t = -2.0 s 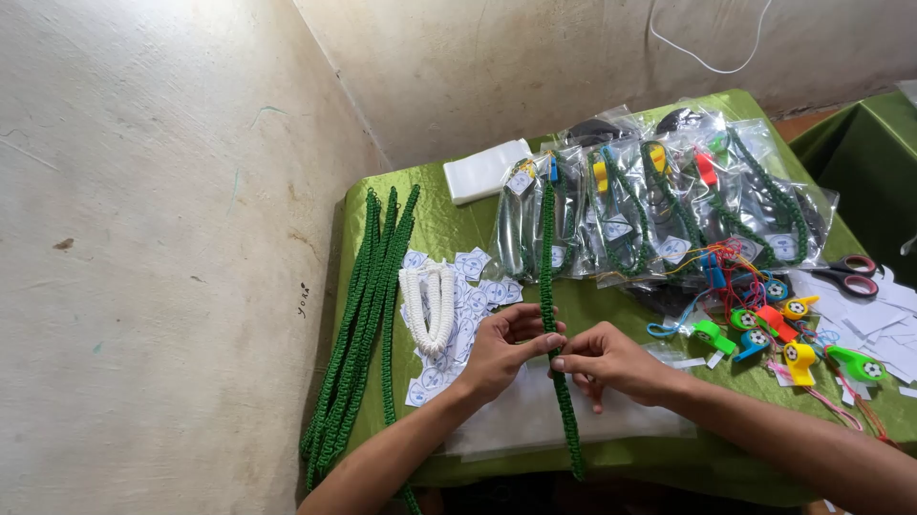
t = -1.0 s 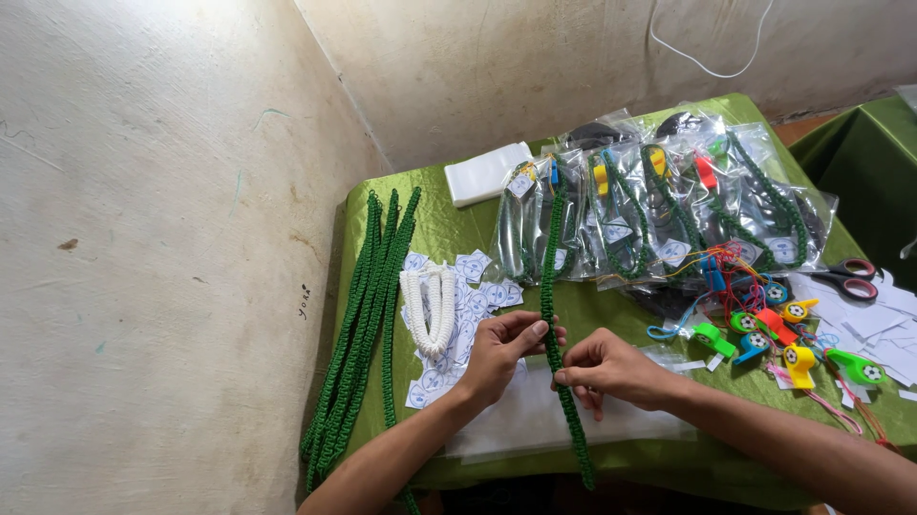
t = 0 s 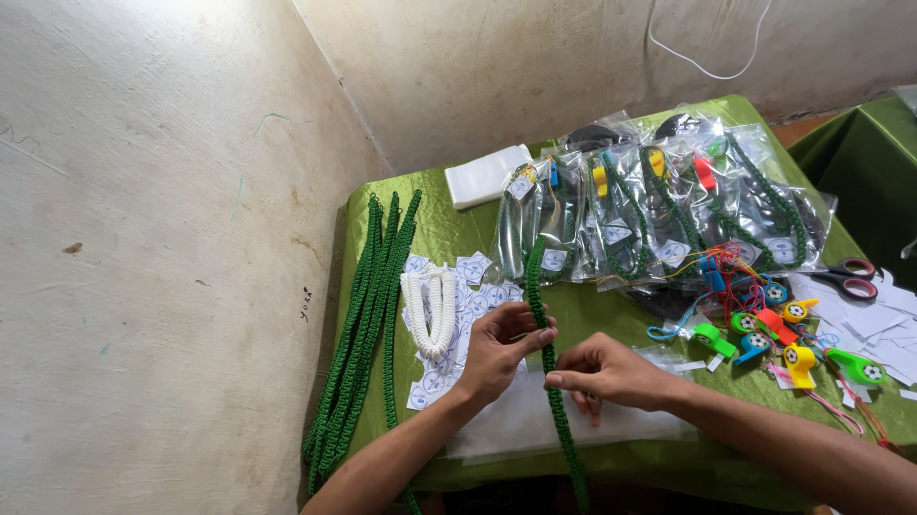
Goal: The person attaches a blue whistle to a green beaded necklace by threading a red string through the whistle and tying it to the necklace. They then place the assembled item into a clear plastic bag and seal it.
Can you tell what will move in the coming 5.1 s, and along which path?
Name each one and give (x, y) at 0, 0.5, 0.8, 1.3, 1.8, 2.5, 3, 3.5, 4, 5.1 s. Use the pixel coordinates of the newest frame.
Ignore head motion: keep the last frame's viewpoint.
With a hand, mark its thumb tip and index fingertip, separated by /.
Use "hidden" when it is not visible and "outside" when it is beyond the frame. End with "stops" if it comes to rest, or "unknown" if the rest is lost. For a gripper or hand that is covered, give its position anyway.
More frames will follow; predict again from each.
green braided necklace: (550, 363) (551, 361) (548, 360) (545, 360) (553, 357) (547, 363) (549, 369) (541, 379) (510, 392) (510, 393)
blue whistle with red string: (712, 273) (712, 273) (712, 273) (712, 273) (712, 273) (712, 273) (712, 273) (712, 273) (712, 273) (699, 259)
left hand: (552, 337)/(545, 312) (552, 337)/(549, 307) (545, 329)/(542, 299) (536, 318)/(536, 302) (559, 334)/(555, 310) (534, 310)/(532, 295) (518, 298)/(519, 289) (490, 289)/(500, 305) (488, 289)/(507, 305) (500, 298)/(513, 320)
right hand: (547, 381)/(567, 400) (547, 389)/(574, 404) (547, 398)/(571, 413) (553, 419)/(585, 429) (552, 370)/(558, 383) (553, 388)/(567, 400) (555, 395)/(569, 405) (545, 403)/(564, 417) (565, 352)/(598, 371) (707, 276)/(716, 272)

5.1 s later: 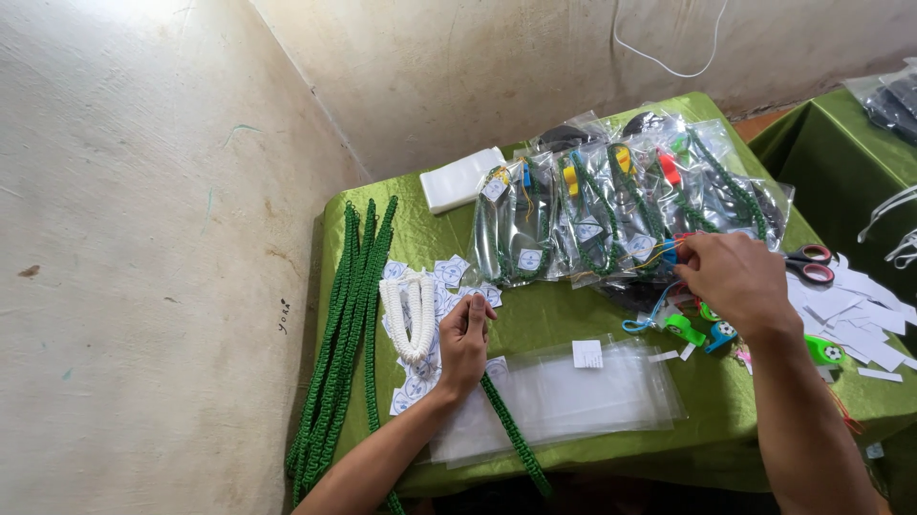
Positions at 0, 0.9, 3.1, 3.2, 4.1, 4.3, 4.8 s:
blue whistle with red string: (671, 253) (670, 252) hidden hidden (513, 244) (517, 255) (512, 261)
left hand: (479, 300)/(492, 322) (478, 300)/(492, 323) (477, 299)/(492, 324) (479, 302)/(478, 328) (493, 308)/(461, 327) (494, 309)/(468, 324) (495, 319)/(477, 330)
right hand: (678, 269)/(687, 265) (662, 258)/(687, 264) unknown

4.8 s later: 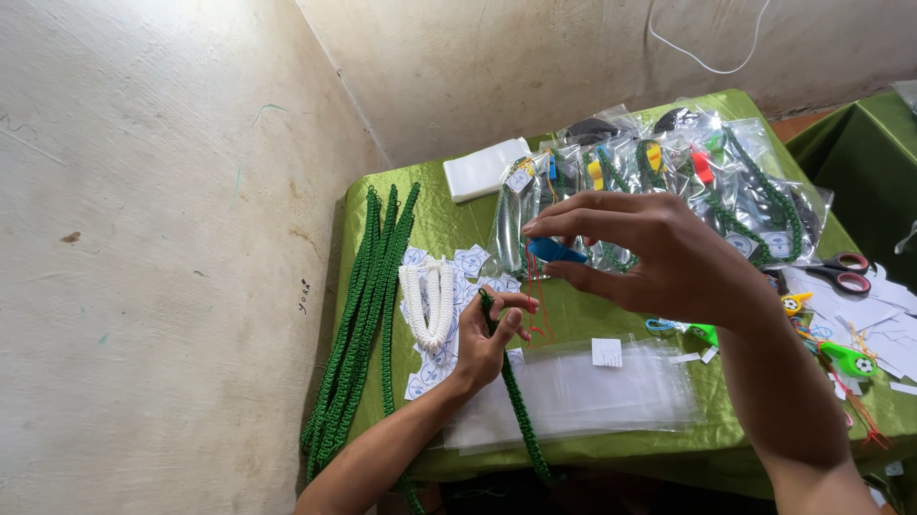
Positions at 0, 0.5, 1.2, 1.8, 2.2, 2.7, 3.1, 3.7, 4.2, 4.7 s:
blue whistle with red string: (553, 250) (618, 168) (617, 237) (556, 289) stops
left hand: (519, 310)/(499, 320) (533, 311)/(501, 321) (522, 295)/(496, 313) (505, 292)/(492, 311) (513, 300)/(492, 312) (478, 285)/(498, 298) (502, 288)/(520, 284) (509, 290)/(524, 286) (507, 294)/(526, 305) (502, 297)/(526, 314)
right hand: (551, 275)/(526, 236) (606, 189)/(602, 152) (603, 251)/(585, 248) (546, 295)/(537, 279) (524, 304)/(518, 296) (520, 272)/(514, 272) (518, 288)/(506, 286) (515, 288)/(503, 284) (515, 292)/(502, 289) (515, 297)/(508, 285)

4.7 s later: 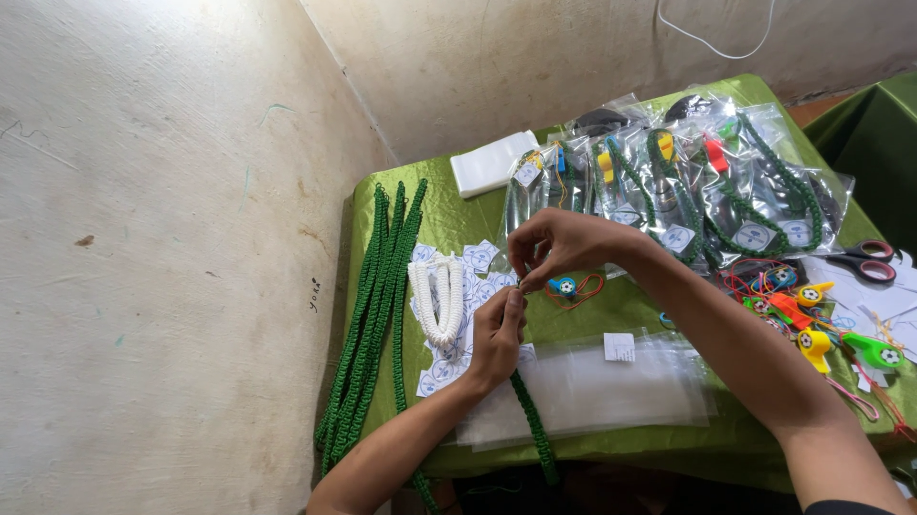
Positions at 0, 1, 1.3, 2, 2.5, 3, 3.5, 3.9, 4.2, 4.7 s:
blue whistle with red string: (565, 286) (565, 286) (565, 286) (565, 286) (565, 286) (562, 287) (529, 298) (533, 298) (533, 304) (535, 295)
left hand: (510, 293)/(534, 309) (507, 291)/(532, 284) (507, 292)/(532, 284) (513, 296)/(538, 308) (511, 297)/(540, 310) (508, 292)/(510, 286) (514, 295)/(523, 282) (518, 297)/(526, 289) (519, 297)/(525, 290) (529, 301)/(530, 295)
right hand: (523, 293)/(516, 280) (526, 289)/(518, 278) (521, 288)/(513, 284) (519, 286)/(511, 292) (522, 277)/(517, 279) (542, 233)/(534, 233) (597, 168)/(591, 165) (633, 120)/(632, 112) (661, 82)/(667, 82) (682, 69)/(689, 66)

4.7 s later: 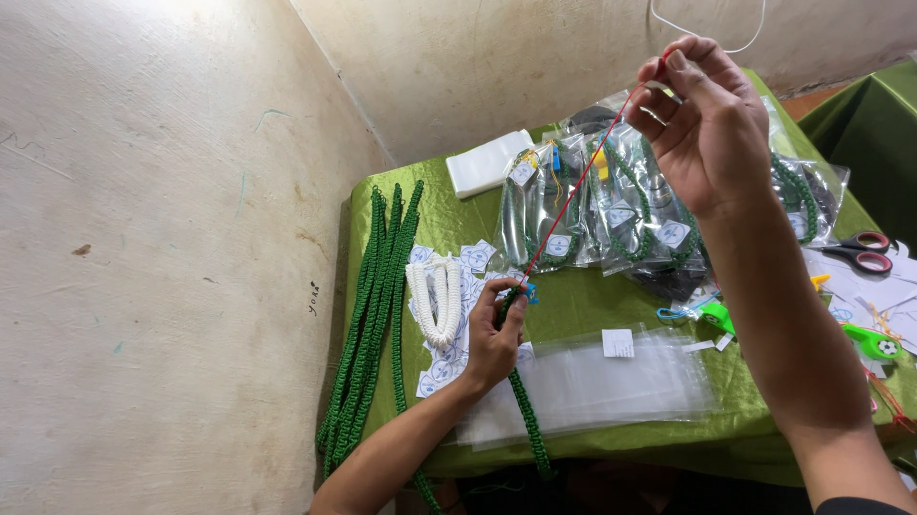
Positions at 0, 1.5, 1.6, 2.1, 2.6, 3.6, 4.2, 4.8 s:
green braided necklace: (517, 382) (503, 373) (498, 371) (502, 378) (506, 379) stops
blue whistle with red string: (529, 293) (492, 257) (481, 253) (515, 279) (517, 278) (529, 287) (534, 298) (525, 291)
left hand: (524, 299)/(526, 294) (479, 273)/(481, 262) (468, 266)/(468, 256) (506, 277)/(509, 270) (512, 282)/(515, 270) (513, 281)/(519, 282) (520, 290)/(528, 292) (511, 282)/(519, 282)
right hand: (669, 65)/(675, 61) (509, 266)/(510, 268) (512, 274)/(509, 277) (549, 310)/(547, 313) (614, 216)/(609, 210) (546, 267)/(546, 257) (515, 281)/(510, 281) (519, 287)/(503, 278)

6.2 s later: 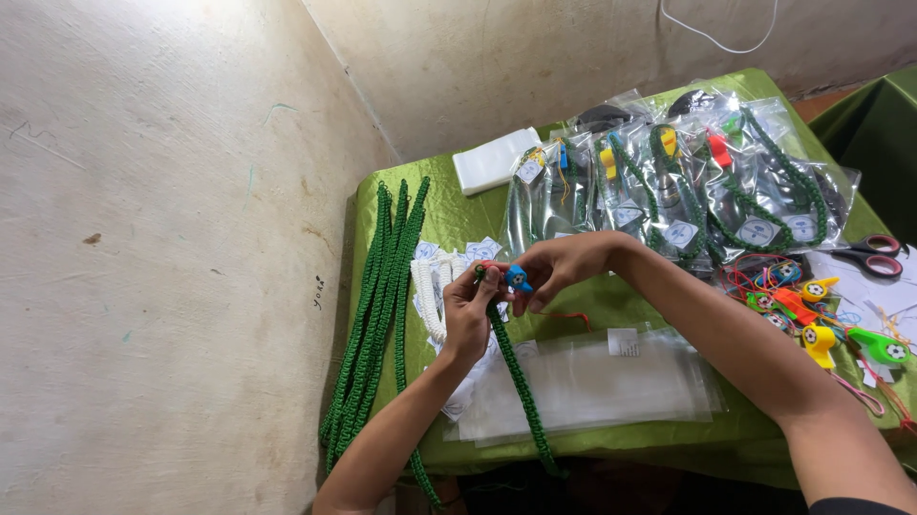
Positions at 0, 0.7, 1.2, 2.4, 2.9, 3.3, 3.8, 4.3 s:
blue whistle with red string: (517, 279) (494, 257) (529, 295) stops
left hand: (495, 267)/(509, 264) (466, 258)/(478, 253) (516, 277)/(509, 273) (512, 274)/(521, 274) (504, 274)/(508, 267) stops
right hand: (529, 316)/(508, 308) (529, 243)/(504, 260) (538, 237)/(509, 235) (520, 268)/(517, 271) (515, 275)/(511, 276) (510, 273)/(511, 276) (511, 277)/(505, 275) (507, 262)/(508, 274)

